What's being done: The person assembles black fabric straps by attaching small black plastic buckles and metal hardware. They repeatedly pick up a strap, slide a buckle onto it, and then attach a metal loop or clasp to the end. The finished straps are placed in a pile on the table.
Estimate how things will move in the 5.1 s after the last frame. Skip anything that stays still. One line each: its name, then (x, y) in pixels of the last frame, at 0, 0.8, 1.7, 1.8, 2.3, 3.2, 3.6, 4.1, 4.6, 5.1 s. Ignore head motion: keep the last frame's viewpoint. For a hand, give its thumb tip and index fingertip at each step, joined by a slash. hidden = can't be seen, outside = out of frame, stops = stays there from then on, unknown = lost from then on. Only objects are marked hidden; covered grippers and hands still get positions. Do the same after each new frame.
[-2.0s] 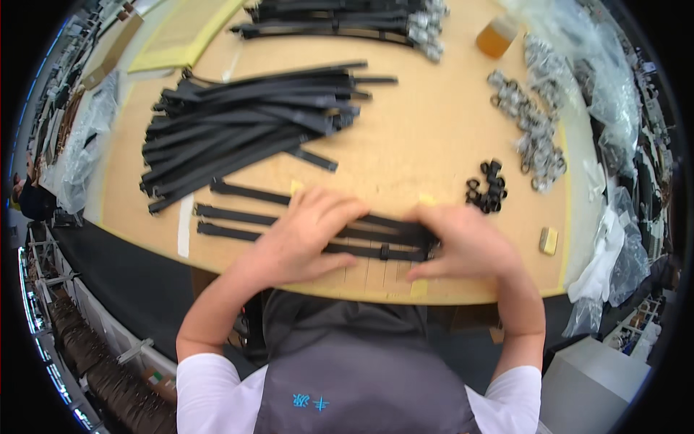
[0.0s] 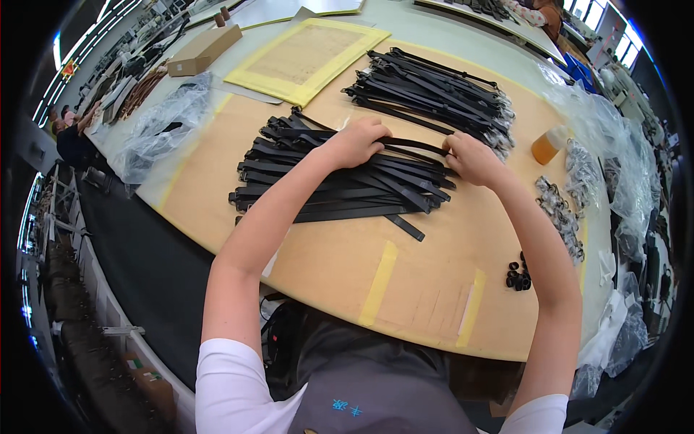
black strap with buckle: (374, 139) (388, 253) (392, 246) (391, 243) (398, 238) (403, 244) (399, 245) (392, 238) (394, 239) (404, 242)
small black keeper loop: hidden hidden (498, 253) (489, 245) (487, 238) (463, 248) hidden hidden hidden hidden
plastic-wrapped metal clasp: hidden hidden hidden hidden hidden hidden (538, 206) (497, 229) (480, 248) (475, 260)
left hand: (379, 144)/(385, 132) (414, 266)/(421, 244) (455, 259)/(459, 246) (457, 254)/(457, 240) (457, 246)/(457, 232) (455, 261)/(465, 234) (457, 257)/(462, 241) (454, 245)/(458, 226) (456, 253)/(460, 240) (456, 264)/(463, 249)
right hand: (451, 155)/(451, 150) (452, 261)/(439, 269) (499, 257)/(505, 255) (491, 248)/(493, 246) (497, 235)/(484, 226) (469, 252)/(462, 239) (540, 208)/(540, 206) (496, 236)/(498, 224) (483, 254)/(483, 240) (485, 256)/(477, 249)

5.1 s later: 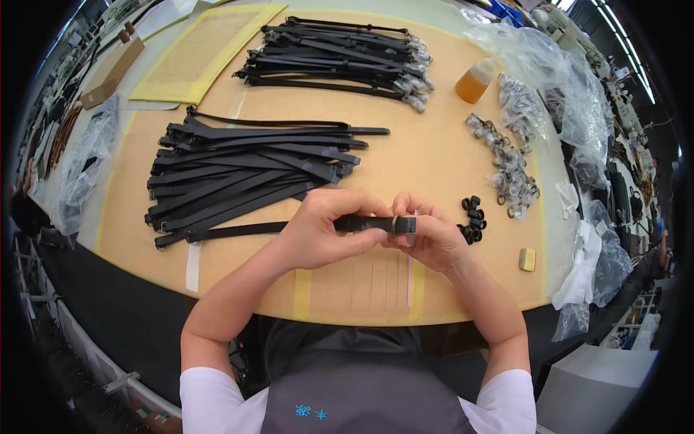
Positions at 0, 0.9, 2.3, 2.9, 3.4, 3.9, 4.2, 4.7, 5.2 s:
black strap with buckle: (309, 225) (298, 236) (299, 247) (296, 247) (296, 238) (296, 241) (295, 242) (297, 246) (299, 248)
plastic-wrapped metal clasp: (399, 226) (397, 239) (408, 233) (404, 237) (403, 236) (398, 244) hidden hidden hidden
left hand: (377, 235)/(381, 216) (369, 245)/(380, 232) (373, 244)/(375, 229) (373, 248)/(375, 231) (374, 252)/(374, 235) (374, 257)/(376, 244) (374, 261)/(374, 246) (379, 264)/(378, 254) (378, 267)/(377, 251)
right hand: (410, 219)/(400, 212) (386, 244)/(378, 236) (382, 233)/(386, 242) (378, 238)/(383, 241) (380, 238)/(383, 245) (382, 249)/(381, 260) (381, 249)/(386, 263) (382, 254)/(397, 267) (383, 254)/(400, 268)

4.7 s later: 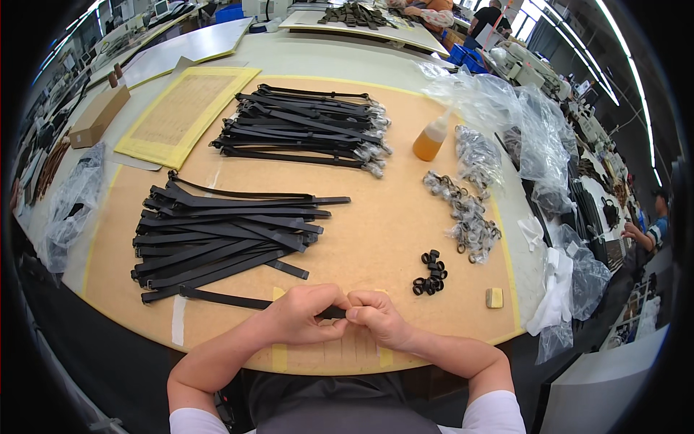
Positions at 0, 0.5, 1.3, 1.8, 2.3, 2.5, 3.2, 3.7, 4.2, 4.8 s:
black strap with buckle: (273, 306) (275, 308) (274, 314) (281, 306) (283, 293) (269, 173) (278, 164) stops
black strap with buckle: (241, 194) (241, 194) (241, 194) (241, 194) (241, 194) (241, 194) (244, 184) (182, 160) (267, 307) (281, 294)
small black keeper loop: hidden hidden hidden hidden (320, 288) (300, 176) (297, 168) stops
left hand: (346, 320)/(344, 312) (345, 323)/(343, 309) (351, 331)/(341, 317) (342, 323)/(330, 308) (243, 293)/(241, 267) (227, 181)/(228, 168) (266, 185)/(264, 181) (203, 165)/(207, 157) (326, 322)/(330, 304) (353, 299)/(351, 281)
right hand: (348, 311)/(363, 322) (348, 311)/(366, 322) (351, 317)/(366, 326) (361, 306)/(358, 319) (388, 272)/(402, 284) (355, 182)/(364, 195) (317, 178)/(322, 176) (341, 157)/(338, 153) (346, 306)/(345, 305) (424, 260)/(425, 248)

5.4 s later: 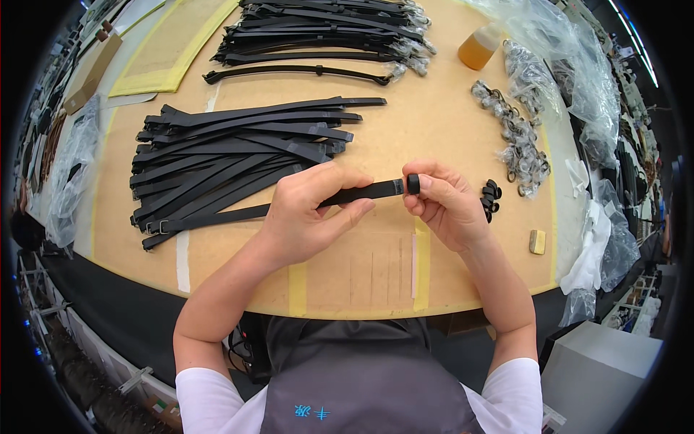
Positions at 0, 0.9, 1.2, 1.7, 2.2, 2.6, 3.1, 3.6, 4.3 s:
black strap with buckle: (276, 208) (286, 212) (288, 216) (297, 224) (284, 225) (282, 222) (282, 221) (266, 214) (278, 216)
small black keeper loop: (413, 183) (398, 202) (396, 204) (379, 212) hidden hidden hidden hidden hidden
plastic-wrapped metal clasp: hidden hidden hidden hidden (465, 105) (461, 121) (451, 123) (408, 172) (382, 204)
left hand: (367, 204)/(365, 182) (362, 212)/(365, 195) (364, 218)/(367, 198) (379, 231)/(385, 197) (368, 219)/(368, 204) (367, 218)/(368, 200) (364, 216)/(371, 192) (362, 199)/(359, 177) (367, 217)/(366, 198)
right hand: (424, 178)/(405, 168) (408, 197)/(396, 192) (405, 196)/(393, 195) (392, 209)/(386, 199) (465, 111)/(470, 97) (487, 108)/(485, 105) (448, 132)/(444, 116) (424, 172)/(426, 163) (400, 199)/(391, 189)

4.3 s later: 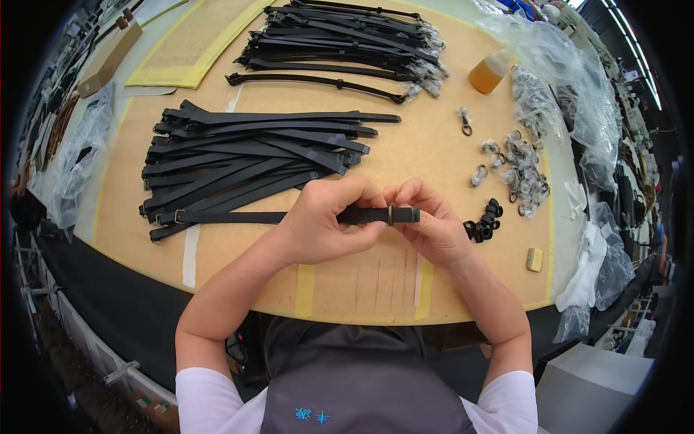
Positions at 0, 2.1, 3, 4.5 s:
plastic-wrapped metal clasp: (394, 214) (408, 231) hidden hidden
left hand: (379, 225)/(380, 208) (382, 243)/(381, 232) (386, 240)/(386, 224) (378, 239)/(380, 224)
right hand: (411, 210)/(403, 201) (386, 236)/(381, 234) (396, 231)/(394, 232) (397, 230)/(395, 233)

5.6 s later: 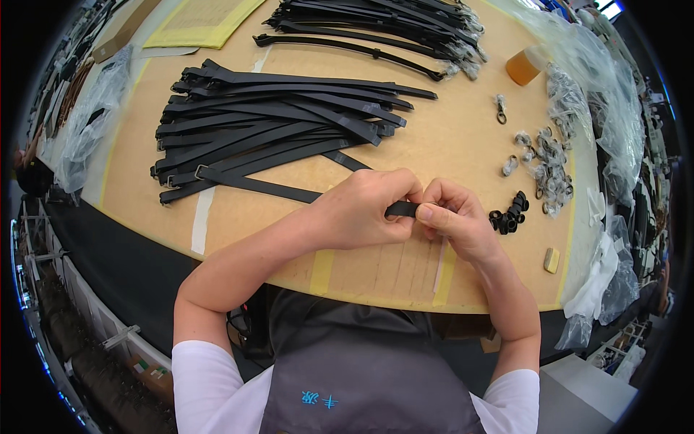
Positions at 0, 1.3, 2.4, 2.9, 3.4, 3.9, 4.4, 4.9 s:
black strap with buckle: (314, 197) (313, 197) (310, 209) (308, 200) (309, 212) (306, 212) (309, 209) (332, 173)
small black keeper loop: hidden hidden hidden hidden hidden hidden (414, 232) (400, 180)
left hand: (405, 216)/(412, 200) (403, 229)/(408, 214) (393, 243)/(416, 227) (408, 234)/(406, 222) (414, 246)/(397, 245) (408, 242)/(398, 241) (404, 232)/(389, 233) (295, 189)/(297, 151)
right hand: (421, 208)/(426, 214) (415, 219)/(411, 223) (408, 236)/(390, 227) (420, 239)/(414, 237) (420, 249)/(416, 246) (416, 238)/(428, 246) (418, 241)/(418, 240) (459, 191)/(469, 204)

